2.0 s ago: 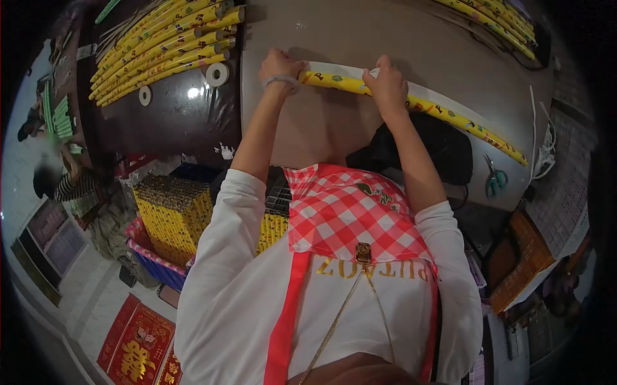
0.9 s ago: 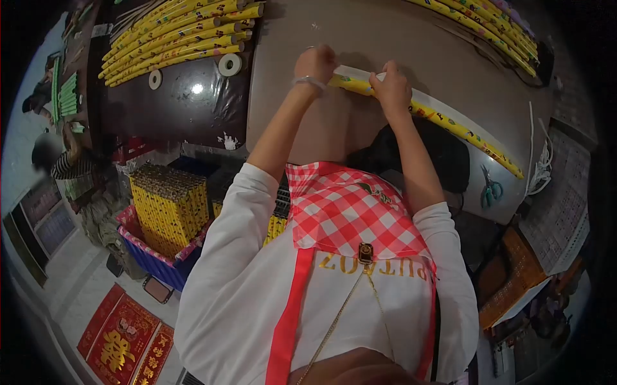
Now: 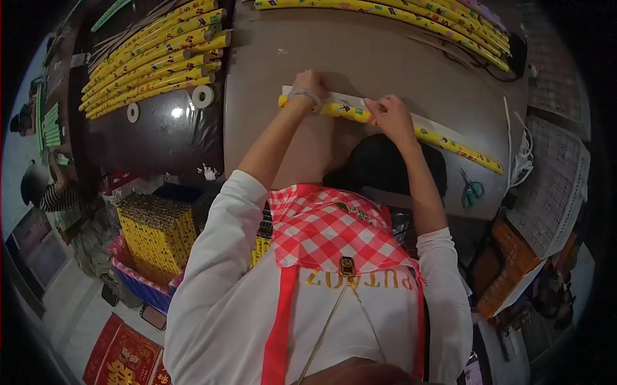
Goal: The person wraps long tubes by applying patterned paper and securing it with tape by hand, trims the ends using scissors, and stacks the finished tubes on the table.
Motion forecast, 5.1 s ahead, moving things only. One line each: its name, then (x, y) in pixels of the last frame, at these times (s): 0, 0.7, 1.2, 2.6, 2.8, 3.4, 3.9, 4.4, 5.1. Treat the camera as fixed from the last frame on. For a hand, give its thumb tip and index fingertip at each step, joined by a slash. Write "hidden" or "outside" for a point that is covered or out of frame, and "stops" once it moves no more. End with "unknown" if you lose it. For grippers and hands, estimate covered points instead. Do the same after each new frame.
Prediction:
yellow patterned paper-wrapped tube: (393, 122) (396, 125) (397, 126) (392, 127) (399, 129) (409, 132) (415, 134) stops
small white tape roll: (380, 106) (449, 132) (445, 130) (427, 126) (427, 126) (470, 146) hidden hidden hidden
left hand: (327, 94)/(322, 88) (324, 94)/(322, 87) (325, 96)/(322, 89) (340, 90)/(340, 87) (398, 109)/(396, 103) (415, 121)/(405, 111) (411, 120)/(404, 109) stops
right hand: (367, 102)/(377, 108) (441, 128)/(449, 134) (438, 125)/(447, 130) (419, 122)/(429, 127) (419, 123)/(429, 127) (463, 143)/(467, 151) (481, 153)/(488, 160) (479, 149)/(487, 156) (478, 148)/(484, 153)

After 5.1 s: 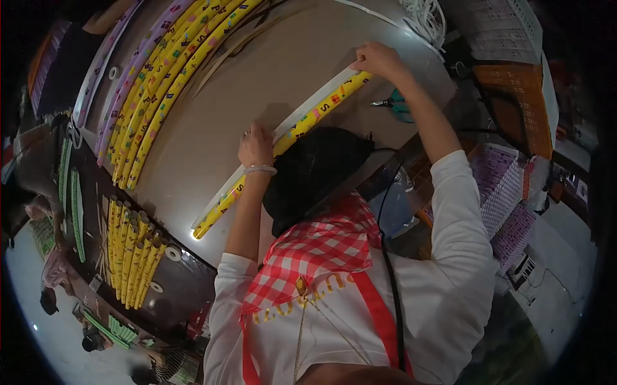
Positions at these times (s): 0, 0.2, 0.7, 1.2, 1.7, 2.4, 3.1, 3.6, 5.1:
yellow patterned paper-wrapped tube: (287, 138) (288, 137) (283, 141) (295, 123) (305, 122) (319, 113) (328, 108) (330, 105) (300, 120)
small white tape roll: hidden hidden hidden hidden hidden (372, 51) (393, 41) stops
left hand: (273, 136)/(260, 134) (271, 129)/(272, 110) (273, 133)/(299, 115) (272, 121)/(297, 115) (336, 84)/(341, 80) (343, 81)/(352, 74) (339, 86)/(349, 73) (343, 85)/(352, 67) (363, 66)/(362, 60)
right hand: (355, 66)/(365, 61) (354, 65)/(366, 61) (350, 67)/(361, 60) (347, 68)/(355, 59) (352, 71)/(359, 60) (365, 54)/(370, 52) (386, 47)/(392, 42) (383, 47)/(389, 42) (410, 111)/(406, 96)

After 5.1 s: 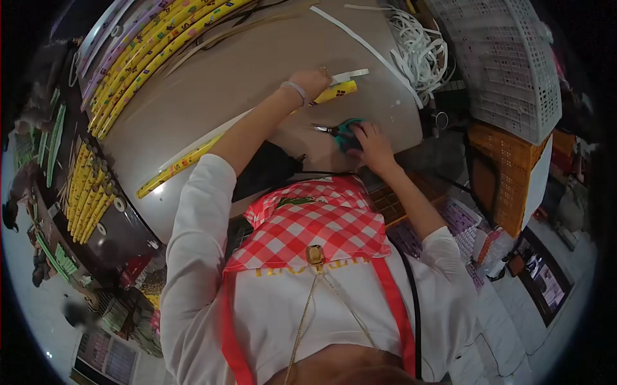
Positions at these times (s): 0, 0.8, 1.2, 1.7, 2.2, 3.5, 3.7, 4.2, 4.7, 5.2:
yellow patterned paper-wrapped tube: (241, 125) (291, 105) (292, 108) (293, 107) (294, 107) (241, 125) (239, 124) (237, 119) stops
teal-handled scissors: (342, 133) (388, 122) (381, 102) (378, 98) (375, 96) (374, 98) (373, 98) (369, 101) (372, 101) (384, 112)
small white tape roll: (362, 72) (359, 65) (364, 67) (365, 68) (365, 68) (364, 66) (366, 57) (353, 54) stops
left hand: (321, 89)/(324, 82) (360, 71)/(358, 62) (361, 72)/(366, 63) (362, 72)/(366, 64) (361, 72)/(366, 64) (362, 72)/(364, 63) (365, 62)/(366, 57) (229, 337)/(265, 273) outside outside
right hand: (354, 146)/(355, 130) (385, 133)/(398, 113) (379, 109)/(383, 93) (375, 104)/(377, 88) (372, 104)/(372, 88) (369, 104)/(369, 92) (371, 105)/(375, 92) (369, 111)/(375, 91) (370, 111)/(381, 94) (351, 110)/(352, 102)

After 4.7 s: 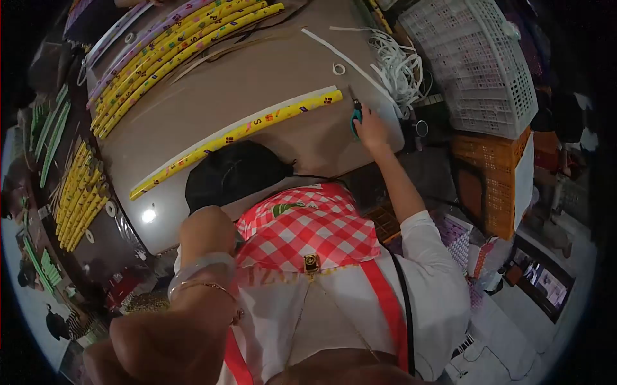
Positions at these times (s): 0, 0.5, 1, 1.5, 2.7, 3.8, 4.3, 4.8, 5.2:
yellow patterned paper-wrapped tube: (237, 133) (237, 133) (237, 133) (212, 135) (242, 131) (233, 132) (228, 136) stops
left hand: (222, 361)/(217, 329) outside/(185, 384) (155, 380)/(144, 374) (112, 339)/(106, 338) (142, 194)/(135, 185) (132, 186)/(133, 184) stops
right hand: (354, 119)/(363, 103) (336, 114)/(337, 107) (279, 145)/(290, 144) (179, 176)/(186, 169) (185, 169)/(178, 160) (158, 175)/(162, 168) (135, 181)/(135, 178) (129, 190)/(131, 186) (130, 189)/(133, 186)

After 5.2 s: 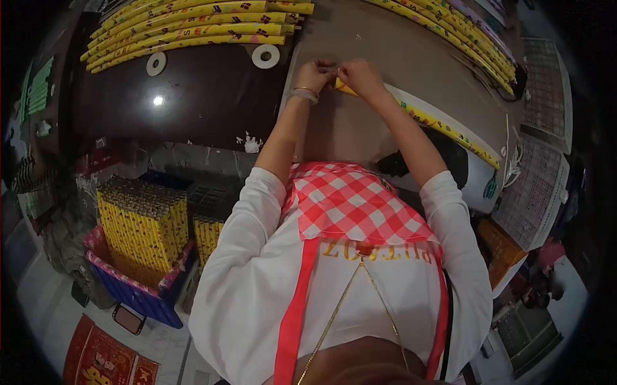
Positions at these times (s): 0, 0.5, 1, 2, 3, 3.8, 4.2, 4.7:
yellow patterned paper-wrapped tube: (427, 119) (427, 119) (428, 116) (422, 115) (415, 114) (421, 113) (434, 122) (440, 124)
left hand: (335, 73)/(331, 66) (337, 72)/(331, 66) (337, 72)/(331, 67) (334, 71)/(329, 64) (335, 71)/(326, 62) (337, 72)/(326, 64) (326, 66)/(327, 57) (394, 90)/(397, 81)
right hand: (341, 71)/(344, 71) (342, 71)/(347, 69) (407, 84)/(409, 86) (382, 63)/(380, 59) (339, 69)/(346, 66) (350, 52)/(347, 57) (446, 132)/(445, 128) (487, 188)/(494, 188)

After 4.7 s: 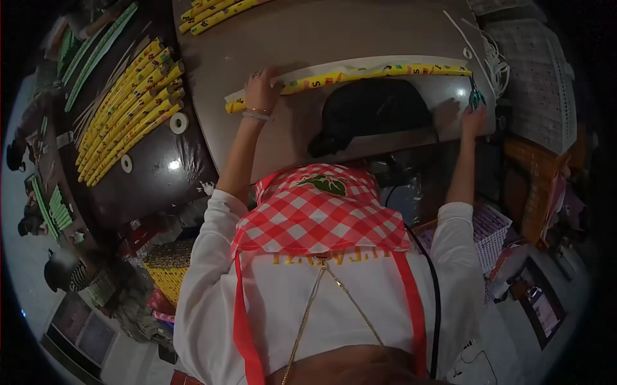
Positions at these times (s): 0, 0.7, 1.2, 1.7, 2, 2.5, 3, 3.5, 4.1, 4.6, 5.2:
yellow patterned paper-wrapped tube: (349, 74) (350, 75) (342, 76) (335, 77) (336, 77) (336, 75) stops
teal-handled scissors: (475, 96) (472, 99) (355, 121) (317, 107) (328, 103) (456, 105) (350, 104) (338, 92) stops
left hand: (277, 80)/(274, 69) (288, 79)/(288, 73) (289, 75)/(289, 67) (290, 71)/(289, 63) (289, 72)/(288, 64) (283, 67)/(283, 60) (310, 57)/(310, 51) (316, 60)/(315, 54) (317, 63)/(319, 56) stops
right hand: (470, 105)/(480, 100) (469, 105)/(477, 110) (354, 133)/(363, 102) (321, 119)/(329, 95) (333, 115)/(338, 90) (450, 107)/(462, 106) (351, 115)/(361, 94) (340, 99)/(351, 78) stops

